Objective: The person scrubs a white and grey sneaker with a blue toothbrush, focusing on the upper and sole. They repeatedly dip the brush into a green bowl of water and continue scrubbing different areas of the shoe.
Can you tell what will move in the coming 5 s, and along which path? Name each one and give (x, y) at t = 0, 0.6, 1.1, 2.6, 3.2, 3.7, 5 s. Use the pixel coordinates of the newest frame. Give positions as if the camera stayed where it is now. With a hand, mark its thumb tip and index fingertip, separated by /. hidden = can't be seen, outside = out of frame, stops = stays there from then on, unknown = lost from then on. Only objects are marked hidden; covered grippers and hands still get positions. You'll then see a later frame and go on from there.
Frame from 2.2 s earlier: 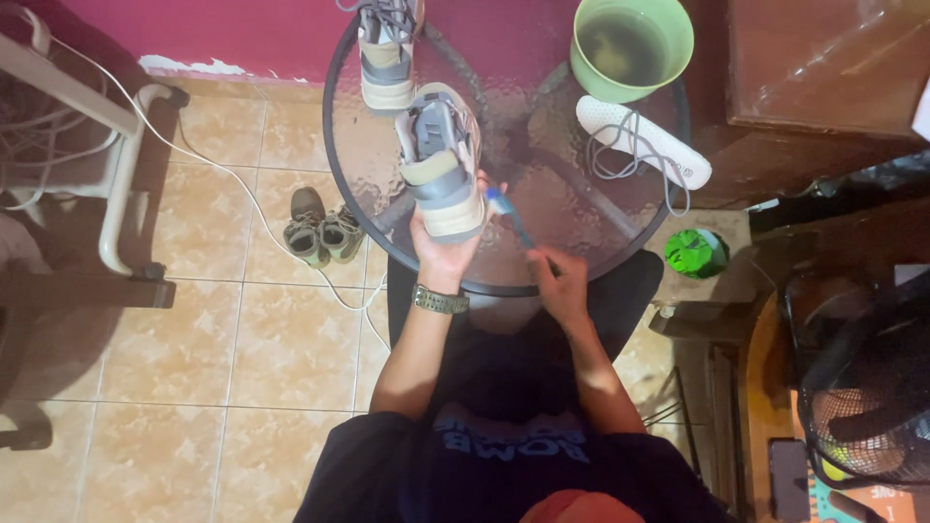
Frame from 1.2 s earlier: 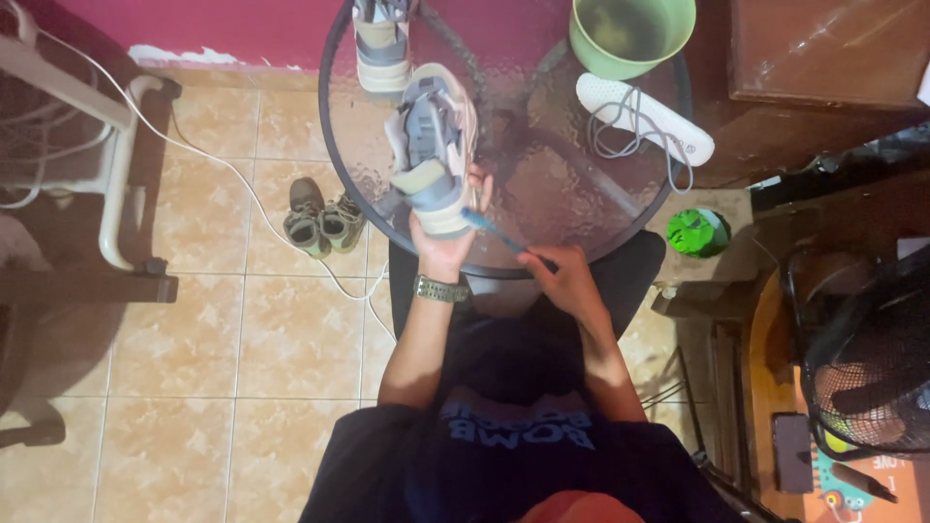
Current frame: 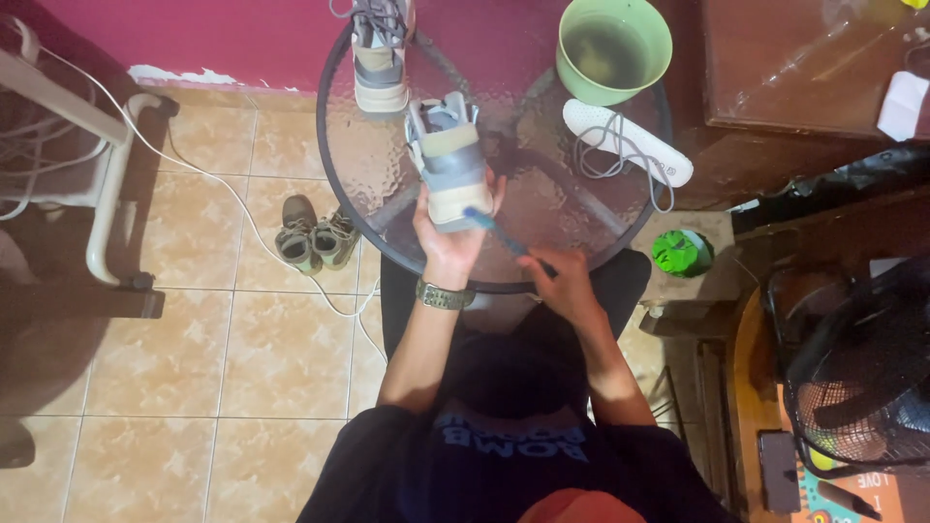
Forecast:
white and grey unlaced sneaker: (448, 160) (451, 162) (464, 152) (449, 159) (435, 165) (416, 172) (432, 177)
blue toothbrush: (507, 240) (532, 223) (518, 233) (522, 218) (497, 223) (482, 210) (479, 226)
left hand: (426, 179)/(453, 157) (429, 178)/(456, 160) (437, 161)/(467, 152) (424, 170)/(455, 159) (419, 192)/(448, 164) (407, 205)/(421, 188) (378, 182)/(414, 184)
right hand: (519, 259)/(523, 252) (551, 237)/(555, 228) (532, 252)/(543, 258) (540, 236)/(544, 227) (507, 243)/(513, 235) (495, 233)/(497, 229) (477, 254)/(482, 241)

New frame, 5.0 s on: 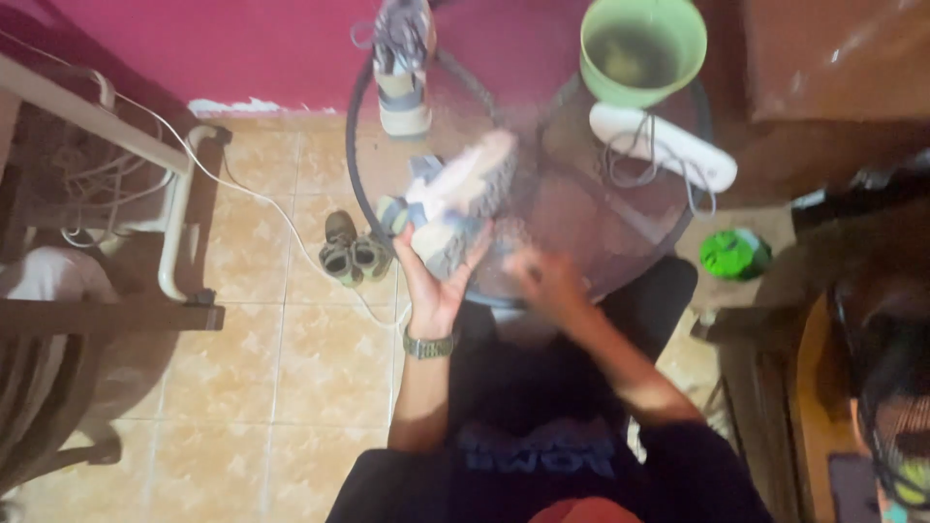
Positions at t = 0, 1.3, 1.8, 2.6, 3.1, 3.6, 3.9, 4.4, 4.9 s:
white and grey unlaced sneaker: (456, 200) (460, 213) (448, 221) (451, 221) (452, 219) (456, 217) (453, 210) (453, 216) (460, 210)
blue toothbrush: (509, 243) (643, 82) (671, 103) (685, 94) (523, 209) (493, 218) (469, 251) (489, 238) (528, 206)
left hand: (403, 210)/(440, 207) (411, 214)/(443, 218) (415, 227)/(441, 230) (416, 229)/(444, 229) (388, 220)/(439, 219) stops
right hand: (507, 270)/(513, 257) (651, 82)/(659, 74) (684, 125)/(689, 120) (690, 123)/(693, 115) (536, 233)/(537, 229) (509, 238)/(511, 241) (493, 273)/(498, 276) (505, 262)/(509, 259) (525, 223)/(532, 223)

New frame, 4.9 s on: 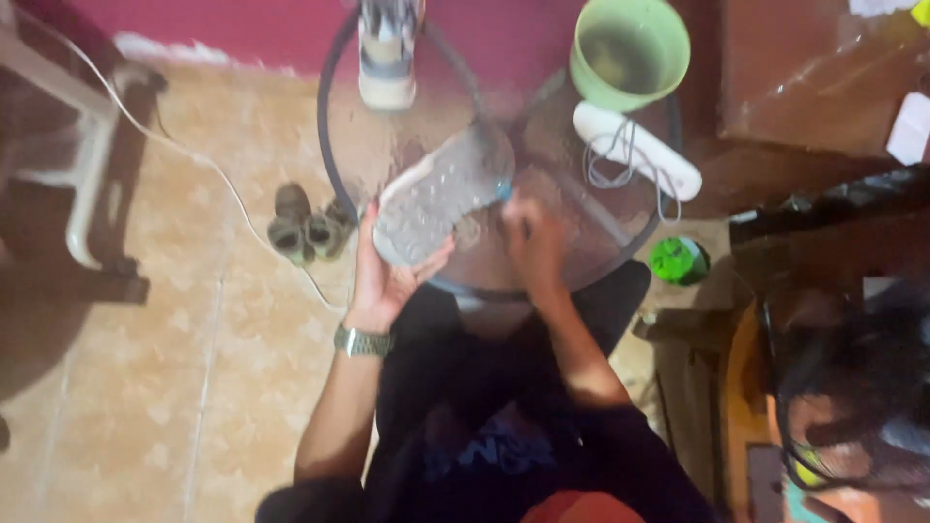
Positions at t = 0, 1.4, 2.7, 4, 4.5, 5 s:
white and grey unlaced sneaker: (443, 193) (442, 194) (429, 188) stops
blue toothbrush: (507, 196) (499, 196) (457, 233) (429, 270) (426, 262) (454, 216)
left hand: (369, 199)/(418, 206) (359, 199)/(415, 209) stops
right hand: (504, 213)/(509, 213) (510, 224)/(509, 218) (473, 259)/(475, 256) (451, 297)/(452, 293) (442, 286)/(446, 284) (470, 242)/(473, 234)

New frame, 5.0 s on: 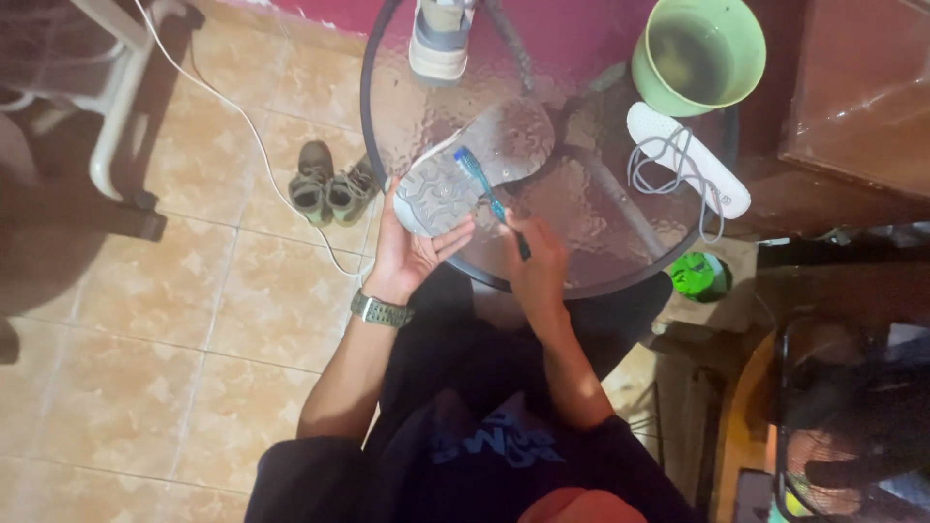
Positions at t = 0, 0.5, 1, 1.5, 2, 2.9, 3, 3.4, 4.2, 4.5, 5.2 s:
white and grey unlaced sneaker: (471, 166) (474, 161) (478, 163) (479, 165) (480, 165) (479, 167) (479, 167) (476, 167) (482, 152) (492, 143) (491, 137)
blue toothbrush: (491, 200) (483, 238) (536, 185) (539, 172) (542, 181) (559, 165) (534, 182) (559, 161) (557, 172) (532, 186) (541, 172)
left hand: (392, 173)/(448, 190) (392, 169)/(443, 188) (392, 165)/(448, 190) (392, 164)/(451, 194) (396, 162)/(451, 194) (390, 166)/(450, 194) (390, 165)/(449, 193) (390, 170)/(447, 193) (402, 136)/(446, 162) (409, 130)/(455, 156) (411, 131)/(455, 158)
right hand: (504, 230)/(507, 222) (495, 269)/(498, 264) (557, 211)/(559, 217) (561, 180)/(564, 174) (561, 188)/(562, 189) (575, 175)/(579, 164) (551, 188)/(553, 186) (572, 169)/(575, 161) (560, 195)/(566, 197) (530, 213)/(539, 221) (538, 205)/(541, 213)

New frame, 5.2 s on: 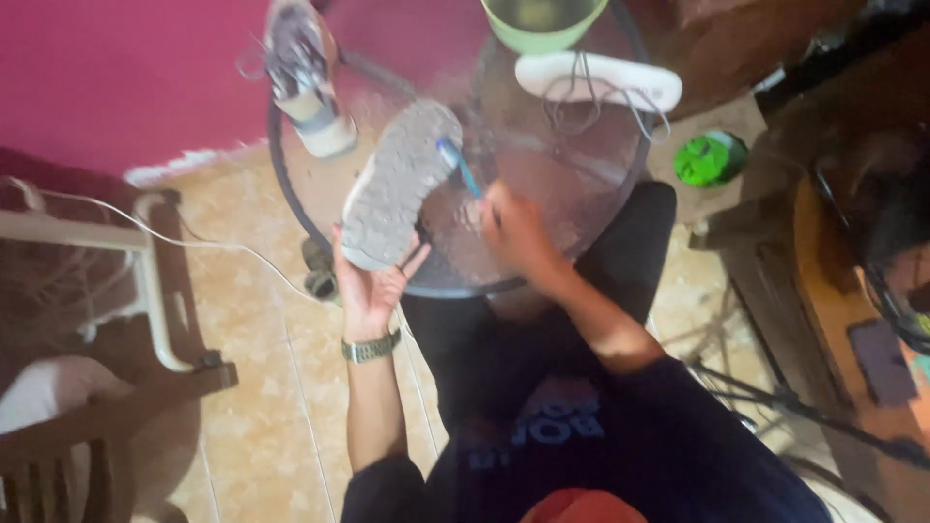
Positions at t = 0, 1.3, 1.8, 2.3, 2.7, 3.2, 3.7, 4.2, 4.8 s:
white and grey unlaced sneaker: (400, 183) (393, 163) (423, 146) (436, 128) (433, 125) (432, 131) stops
blue toothbrush: (469, 180) (465, 172) (484, 156) (473, 152) (460, 160) (453, 184) (446, 162) (452, 173) (415, 173)
left hand: (329, 220)/(381, 217) (394, 213)/(323, 168) (415, 201)/(360, 154) (418, 177)/(365, 121) (422, 173)/(367, 121) (422, 177)/(367, 132) (429, 180)/(375, 139) (428, 181)/(372, 145) (420, 180)/(369, 152)
right hand: (484, 209)/(491, 215) (480, 197)/(484, 193) (492, 183)/(496, 187) (483, 173)/(489, 169) (471, 185)/(476, 180) (461, 200)/(466, 192) (462, 187)/(464, 183) (465, 194)/(472, 189) (429, 195)/(436, 190)

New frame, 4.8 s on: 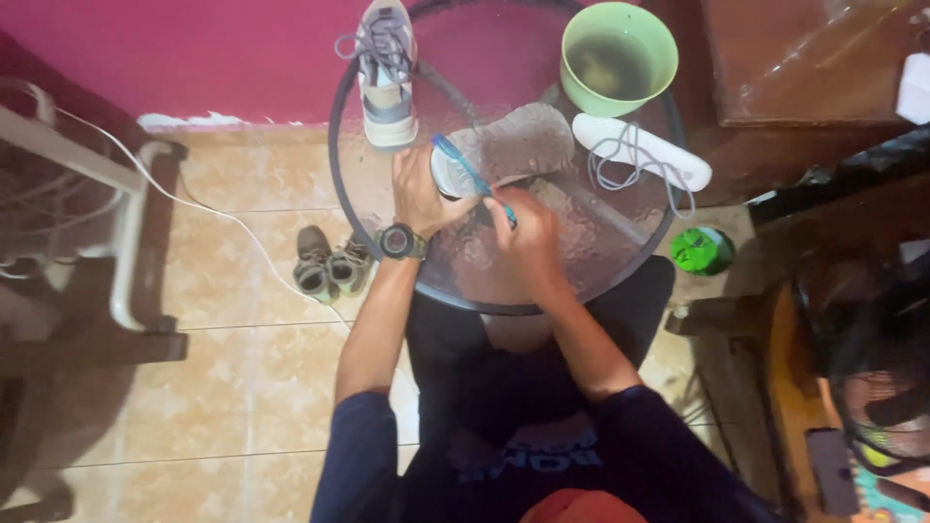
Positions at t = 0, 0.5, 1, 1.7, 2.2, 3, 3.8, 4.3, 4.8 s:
blue toothbrush: (477, 179) (486, 213) (547, 184) (564, 168) (578, 157) (567, 159) (565, 176) (567, 163) (575, 181)
right hand: (484, 201)/(491, 199) (494, 240)/(501, 233) (554, 208)/(559, 211) (571, 191)/(564, 193) (581, 175)/(585, 174) (570, 173)/(571, 177) (568, 201)/(572, 200) (568, 187)/(572, 186) (576, 207)/(580, 212)

